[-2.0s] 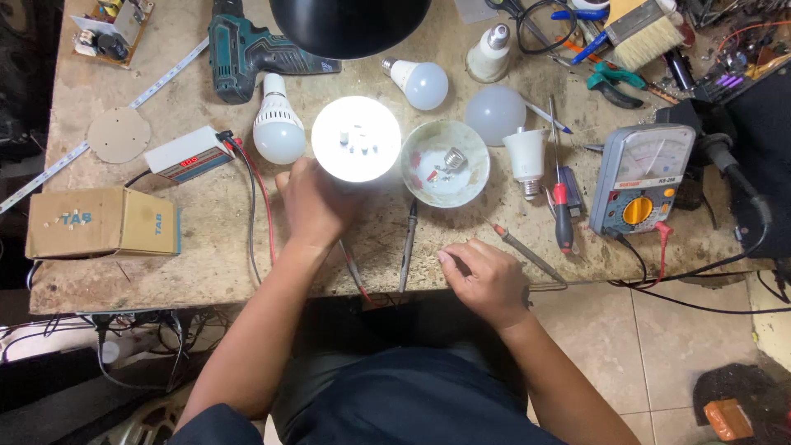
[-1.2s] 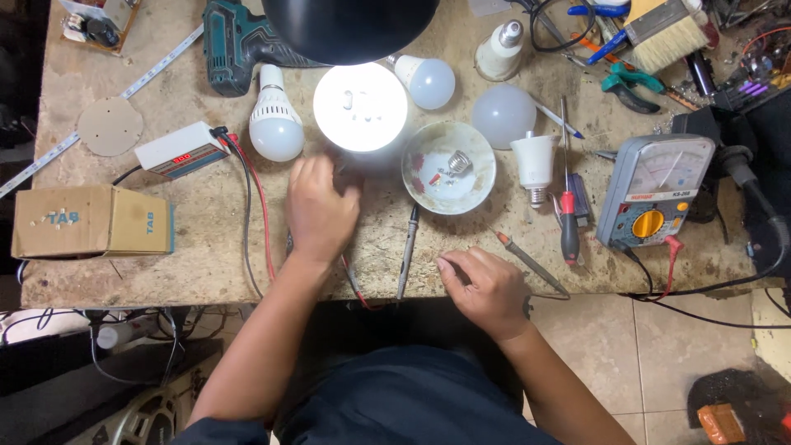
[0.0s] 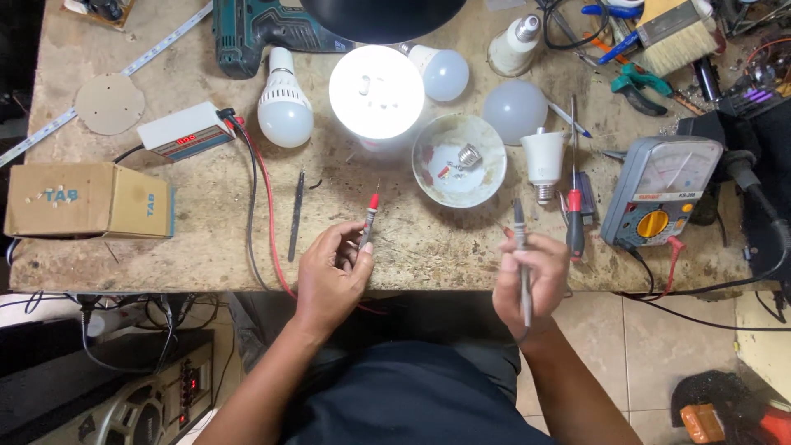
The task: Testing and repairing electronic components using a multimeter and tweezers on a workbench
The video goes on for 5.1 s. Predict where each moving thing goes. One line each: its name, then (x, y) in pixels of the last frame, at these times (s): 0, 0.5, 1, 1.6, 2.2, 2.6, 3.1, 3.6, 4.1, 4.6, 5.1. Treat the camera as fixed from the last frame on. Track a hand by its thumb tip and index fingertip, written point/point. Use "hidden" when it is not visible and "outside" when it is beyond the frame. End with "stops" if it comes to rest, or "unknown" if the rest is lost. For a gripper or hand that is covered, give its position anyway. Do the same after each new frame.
red-tipped test probe: (368, 226) (374, 224) (356, 212) (348, 211) (347, 216) (357, 203) stops
black-tipped test probe: (523, 260) (520, 242) (516, 242) (516, 244) (519, 245) (521, 244) (522, 238) (524, 242) (510, 270) (498, 241) (498, 241)
cardboard TAB box: (89, 201) (89, 201) (89, 201) (89, 201) (89, 201) (89, 201) (86, 200) (96, 211) (357, 266) (407, 236) (415, 227)
left hand: (367, 246)/(362, 225) (374, 236)/(372, 218) (360, 219)/(357, 204) (351, 216)/(348, 202) (356, 226)/(344, 205) (308, 227)/(281, 208) (135, 201)/outside (143, 221)/outside (392, 312)/(267, 260) (439, 273)/(357, 218) (447, 270)/(361, 221)
right hand: (505, 257)/(514, 255) (512, 241)/(508, 220) (503, 237)/(513, 226) (505, 239)/(513, 228) (515, 233)/(523, 221) (516, 232)/(525, 221) (513, 234)/(527, 220) (509, 235)/(521, 219) (501, 268)/(497, 251) (522, 248)/(507, 232) (593, 222)/(589, 208)

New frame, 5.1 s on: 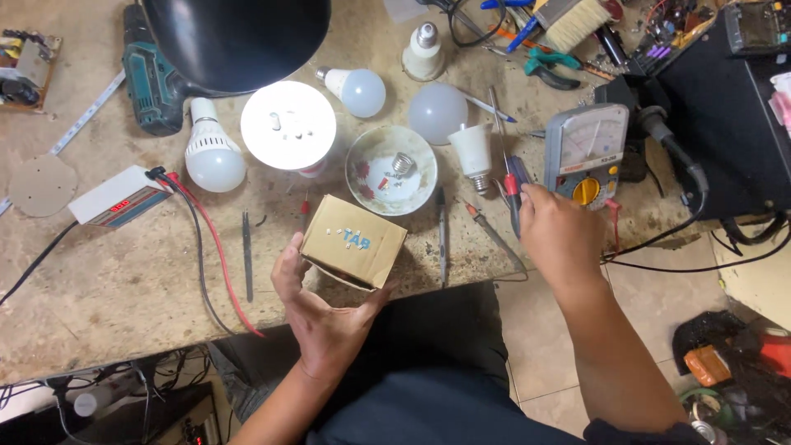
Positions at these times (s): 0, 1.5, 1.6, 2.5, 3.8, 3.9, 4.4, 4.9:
small silver tweezers: hidden (514, 204) (515, 200) (514, 192) (404, 190) (404, 189) (405, 185) (376, 247)
red and black screwdriver: (512, 189) (524, 179) stops
left hand: (393, 279)/(292, 252) (392, 294)/(360, 253) (389, 296)/(349, 252) (383, 299)/(341, 258) (352, 297)/(306, 274) (352, 297)/(306, 274) (350, 298)/(304, 276) (341, 298)/(305, 277)
right hand: (531, 202)/(527, 189) (506, 208)/(513, 189) (505, 207)/(516, 186) (516, 207)/(517, 206) (422, 193)/(413, 182) (420, 191)/(411, 183) (425, 186)/(414, 179) (405, 245)/(388, 236)

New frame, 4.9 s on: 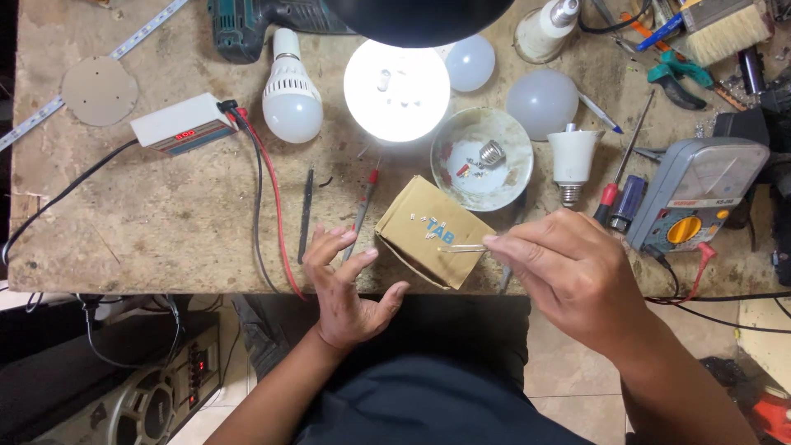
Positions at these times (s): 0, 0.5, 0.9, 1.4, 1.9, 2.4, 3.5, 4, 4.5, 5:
small silver tweezers: (470, 247) (467, 250) (497, 238) (493, 186) (483, 181) (495, 178) (471, 256) (463, 257) (463, 251) (481, 254)
left hand: (404, 284)/(373, 256) (416, 276)/(409, 264) (421, 261)/(424, 259) (415, 256)/(416, 255) (412, 259)/(404, 247) (414, 261)/(388, 244) (398, 272)/(381, 261) (400, 277)/(389, 268) (405, 278)/(395, 272) (433, 276)/(426, 263)
right hand: (503, 253)/(487, 238) (497, 259)/(487, 241) (524, 248)/(519, 233) (518, 190)/(506, 181) (503, 183)/(494, 174) (519, 182)/(511, 174) (505, 266)/(492, 254) (505, 263)/(483, 256) (501, 260)/(484, 249) (511, 263)/(504, 250)

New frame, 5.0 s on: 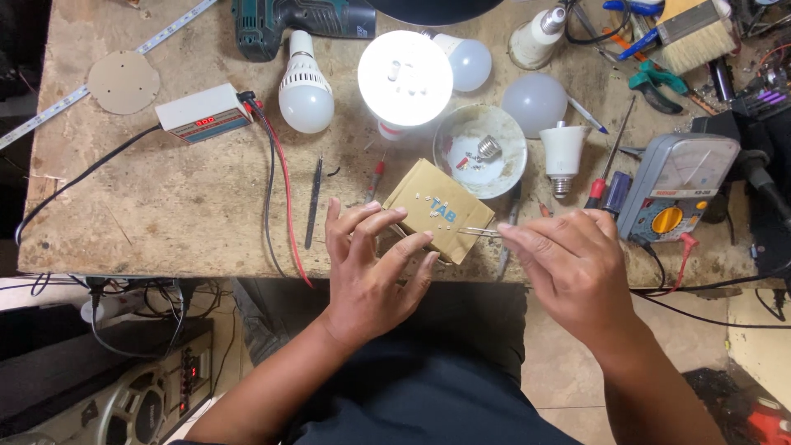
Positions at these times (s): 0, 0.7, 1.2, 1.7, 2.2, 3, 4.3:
red-tipped test probe: (374, 185) (374, 185) (374, 185) (374, 185) (374, 185) (374, 185) (371, 207)
black-tipped test probe: (504, 253) (504, 253) (504, 253) (504, 253) (504, 253) (504, 253) (517, 236)
small silver tweezers: (480, 231) (478, 230) (479, 232) (497, 230) (592, 180) (572, 203) (572, 203)
left hand: (434, 253)/(429, 238) (436, 252)/(429, 233) (432, 254)/(427, 234) (448, 262)/(447, 229) (451, 265)/(385, 215) (439, 263)/(376, 194) (361, 222)/(363, 198)
right hand: (507, 239)/(501, 226) (502, 238)/(496, 229) (503, 239)/(498, 231) (515, 240)/(511, 228) (583, 213)/(577, 194) (575, 219)/(592, 201) (516, 243)/(524, 234)

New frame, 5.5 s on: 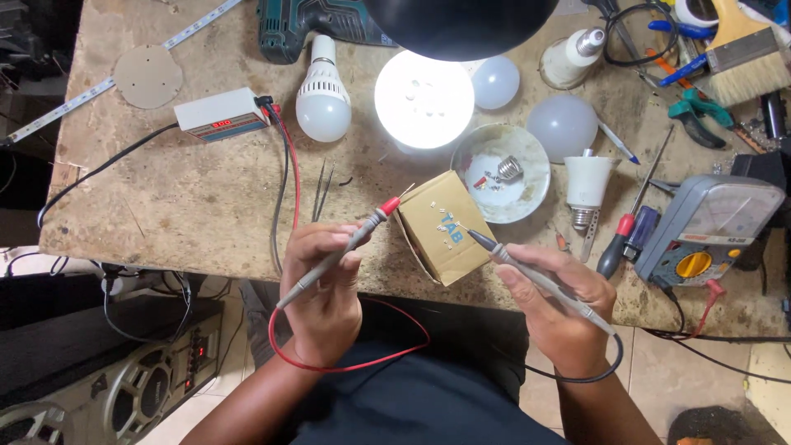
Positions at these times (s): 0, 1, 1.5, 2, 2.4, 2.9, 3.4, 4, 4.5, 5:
red-tipped test probe: (339, 255) (346, 267) (354, 269) (366, 273) stops
black-tipped test probe: (541, 281) (523, 291) (524, 294) (526, 294) (527, 294) (524, 294) (524, 297) stops
left hand: (350, 257)/(344, 246) (368, 267)/(339, 265) (378, 266)/(371, 256) (394, 268)/(389, 258) (396, 268)/(391, 259) stops
right hand: (502, 271)/(515, 250) (481, 272)/(482, 258) (476, 266)/(483, 265) (476, 266)/(484, 265) (476, 267)/(484, 264) (473, 267)/(480, 264) (473, 268)/(481, 267) (476, 269)/(484, 265) (473, 269)/(478, 268) (471, 268)/(477, 267)

